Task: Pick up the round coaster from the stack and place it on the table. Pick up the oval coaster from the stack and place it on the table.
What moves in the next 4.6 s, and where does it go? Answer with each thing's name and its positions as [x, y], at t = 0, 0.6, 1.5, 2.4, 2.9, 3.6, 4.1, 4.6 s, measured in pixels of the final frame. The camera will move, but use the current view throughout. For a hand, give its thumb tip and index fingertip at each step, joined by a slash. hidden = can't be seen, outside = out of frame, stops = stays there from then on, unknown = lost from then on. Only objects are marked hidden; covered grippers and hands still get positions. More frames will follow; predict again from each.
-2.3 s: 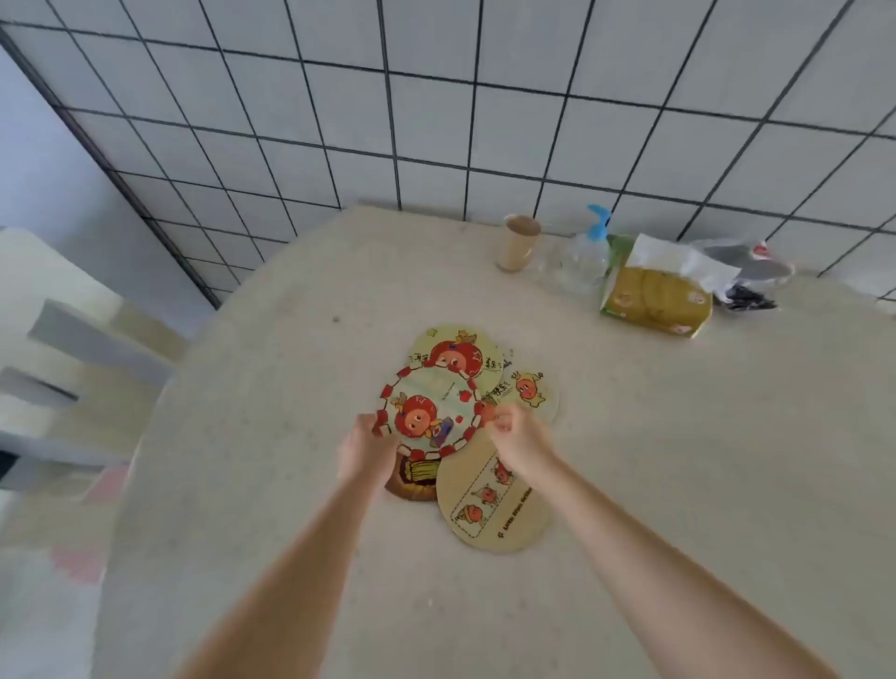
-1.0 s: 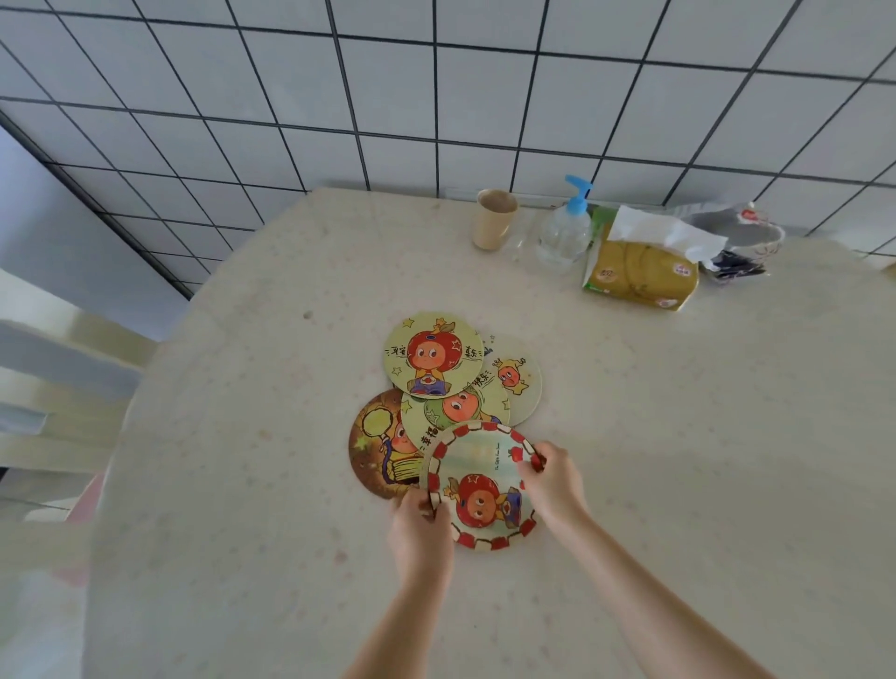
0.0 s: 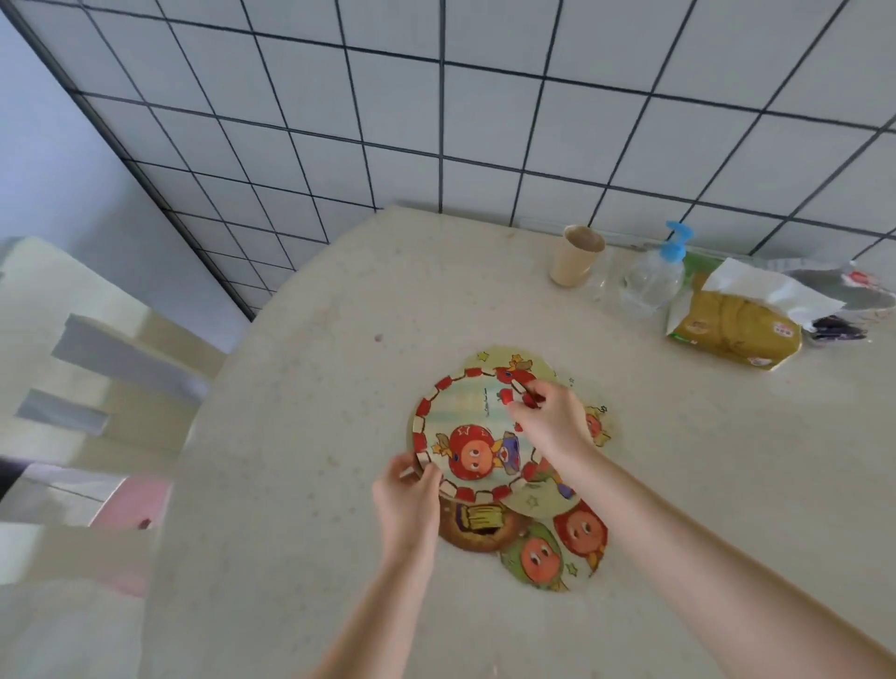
coaster with red checkered rim: [477, 435] [380, 347] [340, 471] [323, 497] stops
green coaster with red apple character: [507, 364] [507, 364] [507, 364] [507, 364] [507, 364] [513, 395] [544, 461] [535, 458]
green coaster with green fruit character: [542, 489] [542, 489] [542, 489] [542, 489] [542, 489] [542, 489] [483, 444] hidden
left hand: [431, 465]/[433, 458] [338, 367]/[341, 364] [279, 481]/[284, 476] [265, 517]/[251, 488] [406, 437]/[406, 414] [475, 372]/[471, 372] [507, 479]/[511, 476] [490, 478]/[496, 467]
right hand: [512, 403]/[506, 400] [415, 324]/[404, 329] [381, 446]/[372, 443] [397, 482]/[397, 465] [546, 439]/[541, 430] [545, 398]/[543, 388] [577, 452]/[580, 422] [576, 446]/[577, 427]

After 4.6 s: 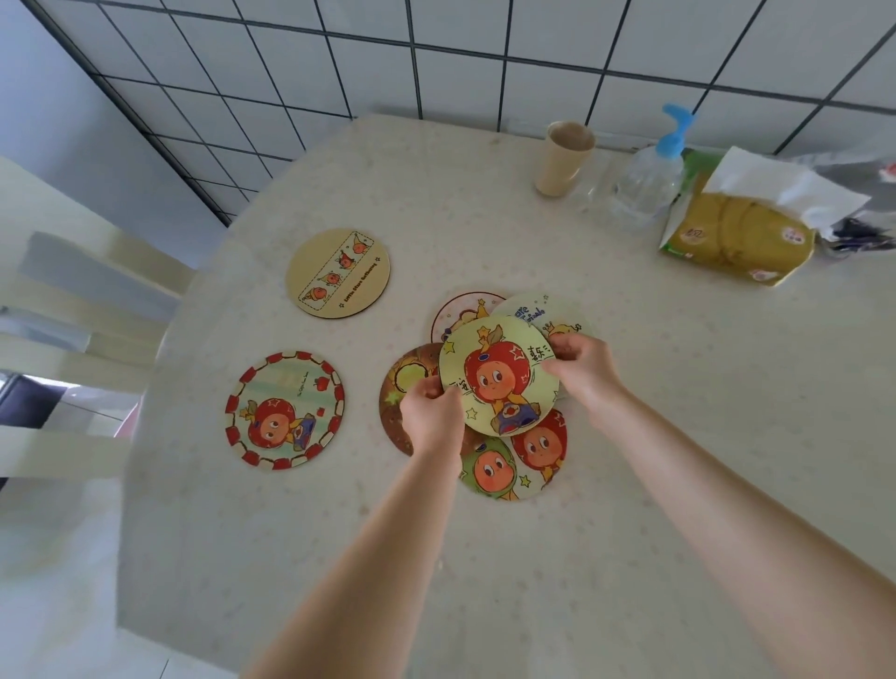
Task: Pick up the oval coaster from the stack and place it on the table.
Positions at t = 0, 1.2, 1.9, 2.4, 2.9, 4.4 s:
green coaster with red apple character: [498, 375] [334, 610] [524, 672] [528, 663] stops
cream Twinkle Twinkle coaster: [542, 319] [542, 319] [542, 319] [542, 319] [542, 319] [452, 391]
left hand: [448, 393]/[453, 382] [273, 629]/[269, 619] [455, 675]/[466, 664] [450, 660]/[454, 629] [444, 450]/[449, 425] [410, 387]/[411, 369]
right hand: [543, 364]/[544, 344] [392, 605]/[388, 597] outside [615, 658]/[613, 645] [582, 451]/[577, 441] [492, 392]/[492, 375]

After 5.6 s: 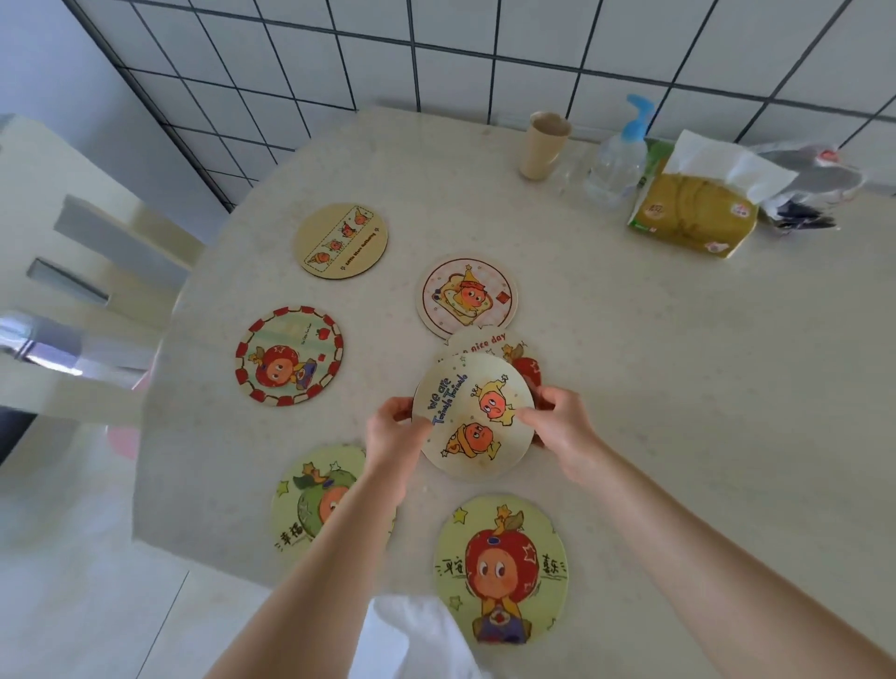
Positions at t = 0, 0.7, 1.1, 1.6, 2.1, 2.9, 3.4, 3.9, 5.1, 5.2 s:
cream Twinkle Twinkle coaster: [473, 414] [664, 607] [656, 606] [698, 611] [849, 666] [832, 675] stops
brown cartoon coaster: hidden hidden [615, 557] [653, 588] stops
Have a nice day coaster: [493, 354] [493, 354] [493, 354] [493, 354] [493, 354] [493, 354] [493, 354] [491, 380] [475, 303] [486, 309]
left hand: [426, 425]/[427, 402] [636, 650]/[639, 622] [629, 636]/[631, 616] [684, 642]/[699, 636] outside [752, 612]/[765, 605] [489, 441]/[490, 431] [446, 384]/[435, 362] [430, 295]/[431, 289] [442, 299]/[443, 294]
right hand: [517, 416]/[511, 399] [763, 643]/[756, 633] [763, 647]/[752, 643] [821, 655]/[808, 651] outside outside [641, 425]/[628, 421] [542, 363]/[546, 352] [513, 293]/[512, 278] [523, 295]/[522, 282]

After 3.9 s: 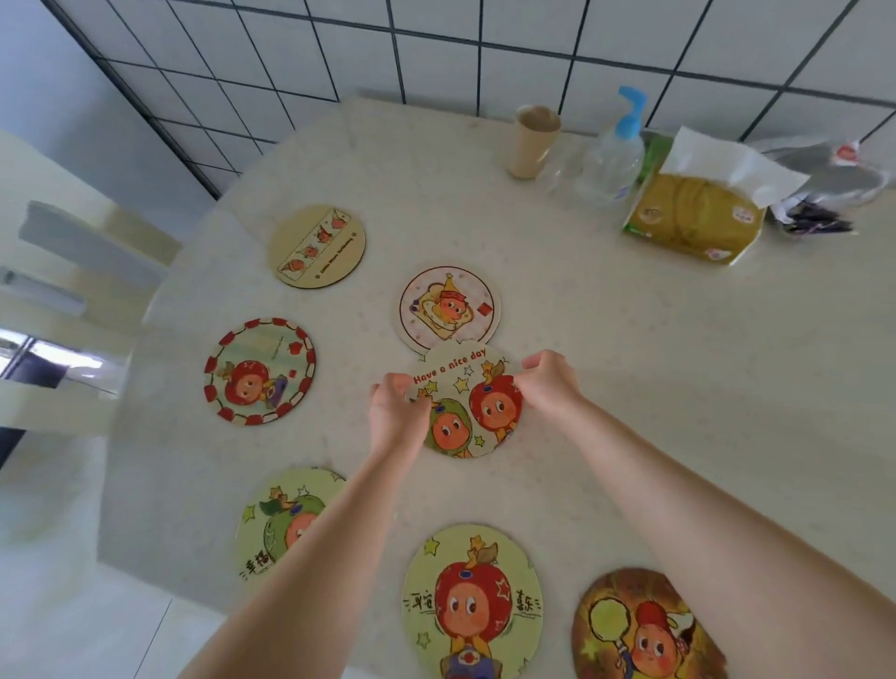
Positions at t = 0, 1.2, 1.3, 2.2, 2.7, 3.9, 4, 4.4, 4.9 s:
Have a nice day coaster: [466, 399] [452, 318] [463, 325] [876, 566] outside outside outside outside outside
pink coaster with toast character: [447, 308] hidden hidden hidden outside outside stops
left hand: [419, 402]/[409, 378] [405, 306]/[407, 300] [417, 311]/[418, 306] [805, 559]/[800, 556] outside outside outside outside outside
right hand: [520, 381]/[527, 368] [493, 304]/[492, 289] [503, 307]/[503, 293] outside outside outside outside outside outside

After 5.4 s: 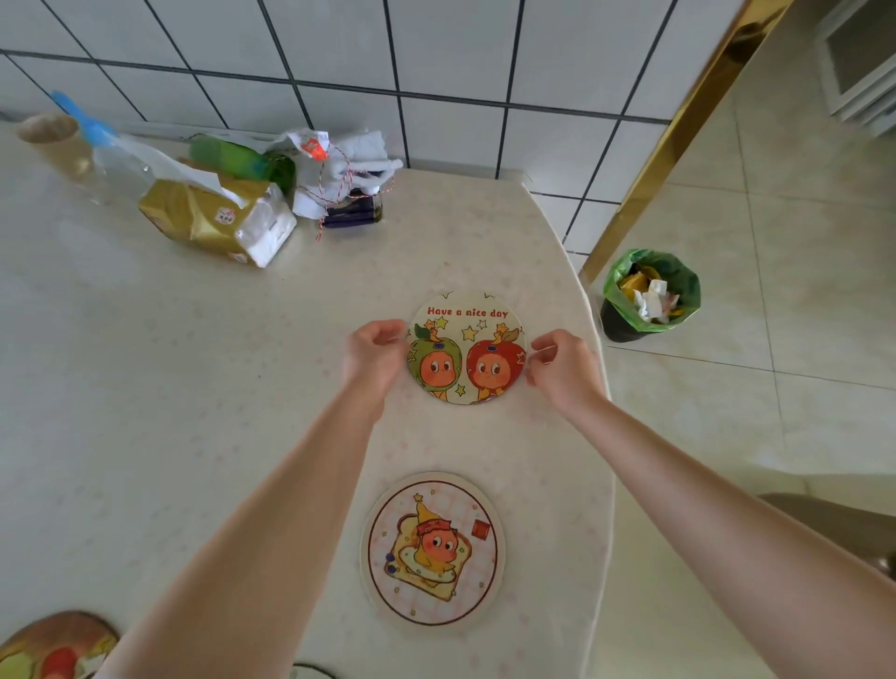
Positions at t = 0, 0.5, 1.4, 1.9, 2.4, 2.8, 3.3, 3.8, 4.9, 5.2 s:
cream Twinkle Twinkle coaster: [314, 672] [314, 672] [314, 672] [314, 672] outside outside outside outside stops
brown cartoon coaster: [56, 651] [56, 651] [56, 651] [56, 651] [56, 651] [56, 651] [56, 651] [56, 651] outside outside
pink coaster with toast character: [434, 552] [434, 552] [438, 518] [443, 507] stops
left hand: [405, 342]/[403, 323] [375, 536]/[372, 509] [360, 547]/[367, 513] [310, 604]/[329, 576] outside outside outside outside outside outside
right hand: [544, 355]/[535, 345] [495, 497]/[491, 473] [495, 491]/[495, 479] [474, 576]/[468, 558] outside outside outside outside outside outside

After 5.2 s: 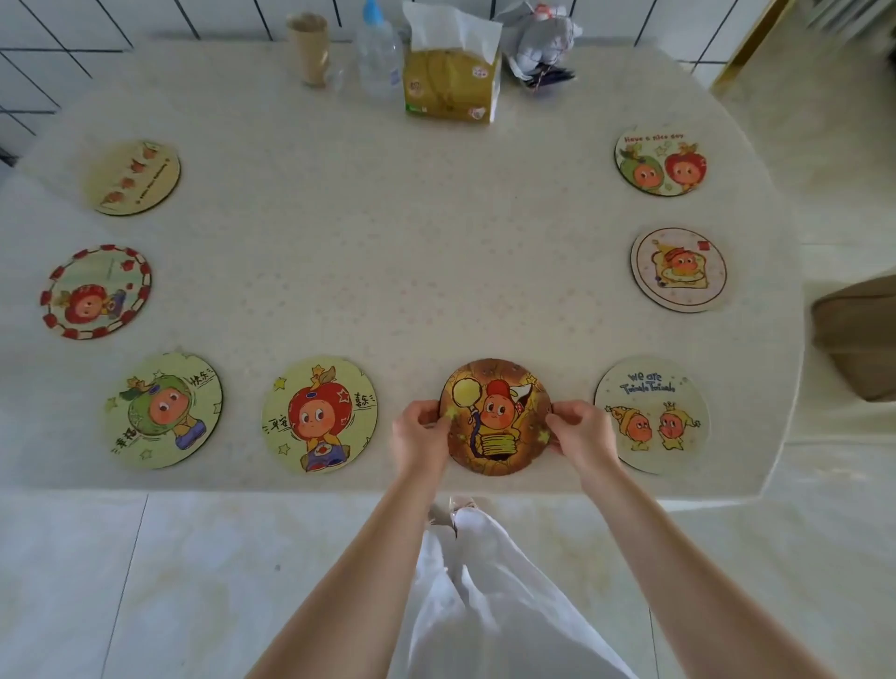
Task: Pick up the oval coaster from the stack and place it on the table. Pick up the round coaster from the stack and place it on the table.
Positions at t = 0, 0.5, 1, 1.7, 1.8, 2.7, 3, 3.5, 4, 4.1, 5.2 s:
green coaster with red apple character: [319, 414] [319, 414] [319, 414] [316, 415] [313, 414] [286, 416] stops
green coaster with green fruit character: [162, 410] [162, 410] [162, 410] [162, 410] [162, 410] [162, 410] [162, 410] [166, 410] [145, 425] [140, 425] [133, 419]
left hand: [446, 415]/[444, 405] [436, 432]/[435, 422] [308, 448]/[310, 427] [259, 432]/[267, 404] [257, 423]/[270, 397] [173, 438]/[182, 416] [136, 446]/[123, 434] [99, 442]/[94, 428] [71, 426]/[79, 406] [72, 428]/[70, 412] [37, 347]/[41, 338]
right hand: [550, 417]/[548, 411] [561, 425]/[555, 407] [451, 397]/[443, 386] [373, 398]/[382, 386] [375, 405]/[382, 394] [278, 386]/[274, 373] [235, 375]/[238, 364] [215, 386]/[230, 374] [192, 432]/[200, 421] [190, 430]/[198, 419] [170, 334]/[173, 325]

